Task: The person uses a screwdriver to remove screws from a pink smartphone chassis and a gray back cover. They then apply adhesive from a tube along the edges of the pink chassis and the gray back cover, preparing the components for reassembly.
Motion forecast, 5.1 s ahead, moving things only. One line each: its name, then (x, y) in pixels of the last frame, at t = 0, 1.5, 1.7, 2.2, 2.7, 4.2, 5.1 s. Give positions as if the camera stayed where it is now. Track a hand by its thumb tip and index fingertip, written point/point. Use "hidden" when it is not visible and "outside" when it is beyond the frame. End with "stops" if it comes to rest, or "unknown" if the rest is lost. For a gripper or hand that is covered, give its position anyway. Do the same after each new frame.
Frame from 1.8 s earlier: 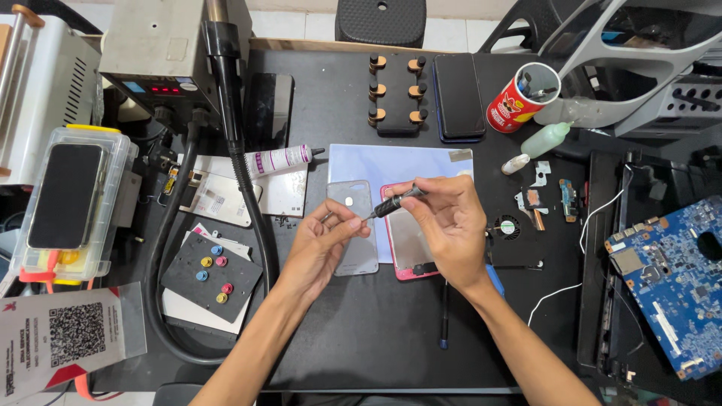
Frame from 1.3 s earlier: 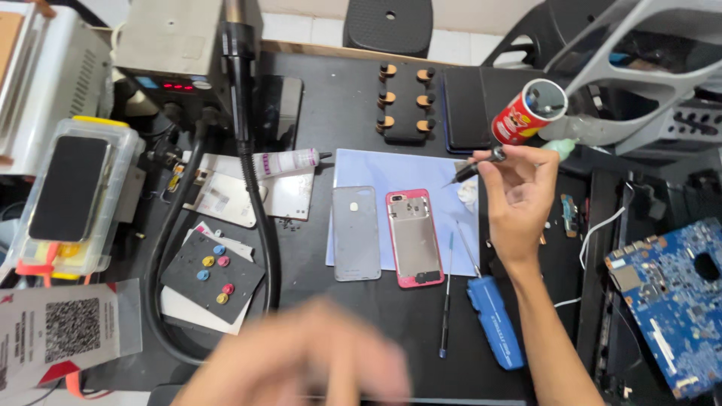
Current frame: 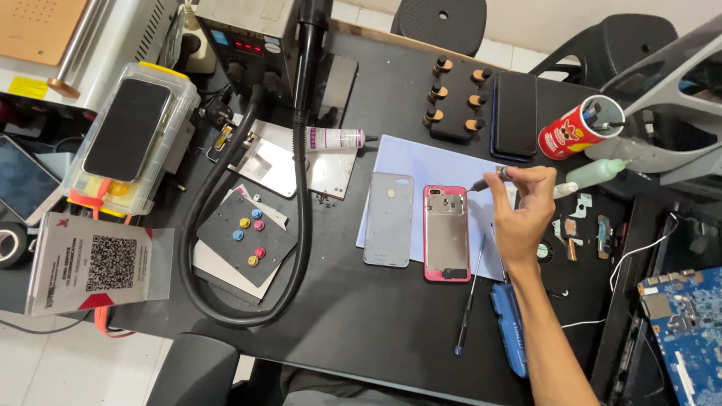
black and silver precision screwdriver: (487, 180) (500, 174) (490, 184) (459, 207) (459, 207) (464, 219) (477, 227)
left hand: (378, 382)/(382, 349) (373, 231)/(369, 224) (384, 232)/(376, 226) (406, 230)/(397, 221) (409, 231)/(398, 223) (422, 243)/(411, 234) (424, 247)/(414, 239)
right hand: (488, 178)/(511, 172) (505, 176)/(523, 166) (501, 185)/(525, 175) (475, 208)/(498, 194) (472, 210)/(496, 195) (476, 215)/(506, 205) (494, 221)/(529, 213)

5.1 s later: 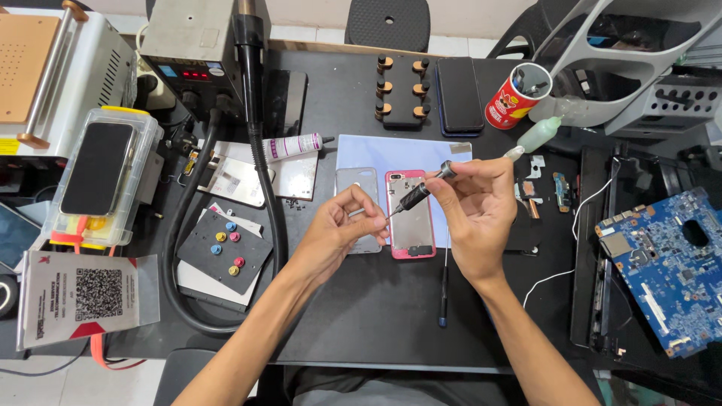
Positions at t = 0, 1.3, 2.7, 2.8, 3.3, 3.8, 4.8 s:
black and silver precision screwdriver: (419, 193) (419, 192) (459, 234) (457, 236) (460, 238) stops
left hand: (380, 222)/(370, 217) (373, 213)/(362, 209) (405, 260)/(418, 234) (405, 260)/(419, 234) (404, 260)/(418, 233) (406, 261)/(418, 234) (347, 208)/(345, 195)
right hand: (432, 185)/(459, 171) (431, 183)/(465, 169) (460, 242)/(469, 234) (459, 242)/(469, 233) (448, 238)/(469, 229) (448, 244)/(469, 234) (451, 244)/(469, 236)

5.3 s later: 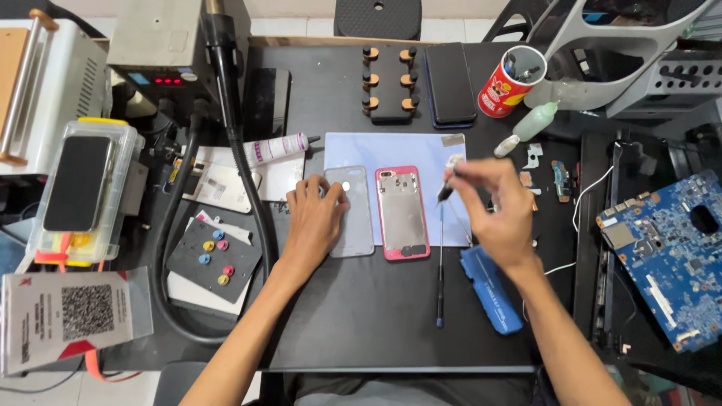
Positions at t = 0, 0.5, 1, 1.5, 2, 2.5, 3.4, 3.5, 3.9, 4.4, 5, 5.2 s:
black and silver precision screwdriver: (448, 184) (459, 142) (457, 141) (441, 148) (416, 164) (414, 174) (384, 138) (382, 137) (377, 136) (381, 140) stops
left hand: (343, 207)/(342, 198) (338, 199)/(344, 188) (343, 192)/(343, 190) (372, 201)/(372, 191) (393, 211)/(389, 198) (392, 209)/(386, 196) (383, 215)/(384, 195) (382, 214)/(383, 195) stops
right hand: (454, 183)/(463, 168) (465, 149)/(475, 131) (466, 151)/(475, 134) (456, 156)/(469, 140) (431, 175)/(439, 160) (424, 182)/(440, 166) (400, 148)/(404, 136) (398, 147)/(402, 135) (383, 150)/(397, 134) (386, 150)/(397, 138) (395, 150)/(402, 136) (392, 152)/(400, 139)

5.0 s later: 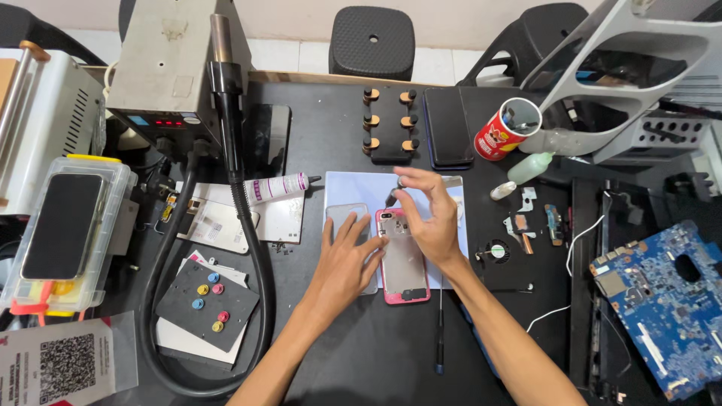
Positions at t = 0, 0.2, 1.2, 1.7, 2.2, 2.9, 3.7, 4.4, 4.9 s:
black and silver precision screwdriver: (395, 194) (393, 197) (478, 232) stops
white and purple adhesive tube: (274, 187) (274, 187) (274, 187) (277, 186) (424, 200) (422, 215) (417, 222) (482, 193) (514, 183)
small black tube cap: (315, 178) (315, 178) (315, 178) (335, 191) (366, 211) (369, 217) (332, 219) (308, 219) (312, 227)
left hand: (381, 256)/(384, 239) (380, 255)/(384, 239) (352, 233)/(360, 213) (299, 196)/(316, 169) (392, 224)/(378, 206) (377, 224)/(359, 227) (359, 199)/(355, 234) (317, 222)/(296, 210) (414, 260)/(403, 232)
right hand: (398, 197)/(407, 184) (395, 198)/(405, 187) (465, 211)/(473, 199) (449, 215)/(463, 204) (463, 189)/(421, 211) (439, 198)/(405, 210) (411, 234)/(401, 207) (499, 191)/(469, 173) (512, 181)/(499, 167)

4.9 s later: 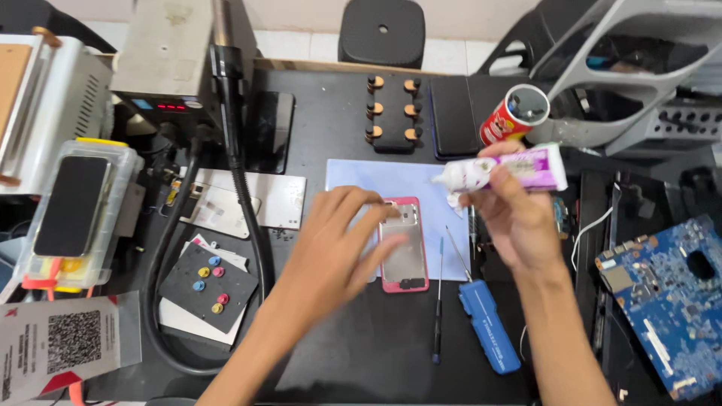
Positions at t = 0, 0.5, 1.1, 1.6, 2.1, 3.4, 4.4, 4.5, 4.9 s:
white and purple adhesive tube: (502, 171) (465, 173) (343, 251) (340, 258) (420, 198) (467, 180) (529, 211) (530, 212) (530, 217)
pink smartphone chassis: (404, 246) (404, 246) (404, 246) (404, 246) (396, 249) (408, 264) (429, 297) stops
left hand: (401, 249)/(390, 222) (420, 288)/(412, 256) (380, 278)/(375, 249) (193, 249)/(234, 216) (384, 229)/(369, 218) (422, 250)/(430, 215) (446, 284)/(457, 279) stops
right hand: (501, 169)/(490, 156) (442, 177)/(449, 156) (325, 281)/(333, 246) (321, 292)/(329, 252) (400, 207)/(411, 181) (472, 172)/(449, 164) (587, 175)/(534, 209) (588, 174)/(534, 214) (583, 181)/(534, 215)

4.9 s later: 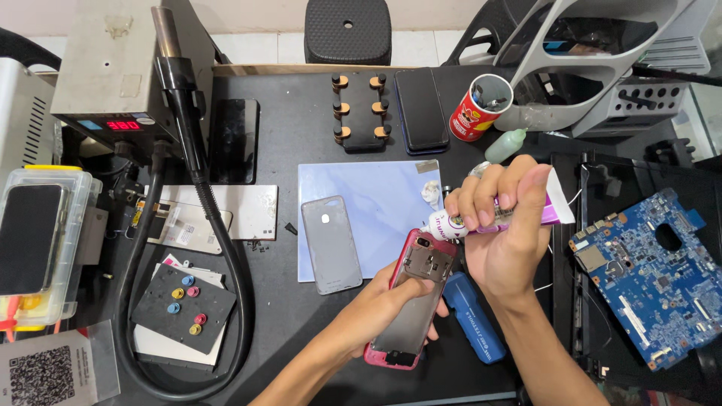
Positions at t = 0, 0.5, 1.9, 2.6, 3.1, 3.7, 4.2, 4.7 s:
left hand: (427, 283)/(439, 280) (425, 282)/(438, 282) (426, 283)/(437, 283) (424, 281)/(437, 283) (422, 278)/(434, 278) (421, 275)/(434, 279) stops
right hand: (551, 171)/(506, 208) (544, 176)/(501, 210) (537, 181)/(500, 212) (535, 181)/(498, 212) (537, 180)/(500, 211) (533, 181)/(497, 212) stops

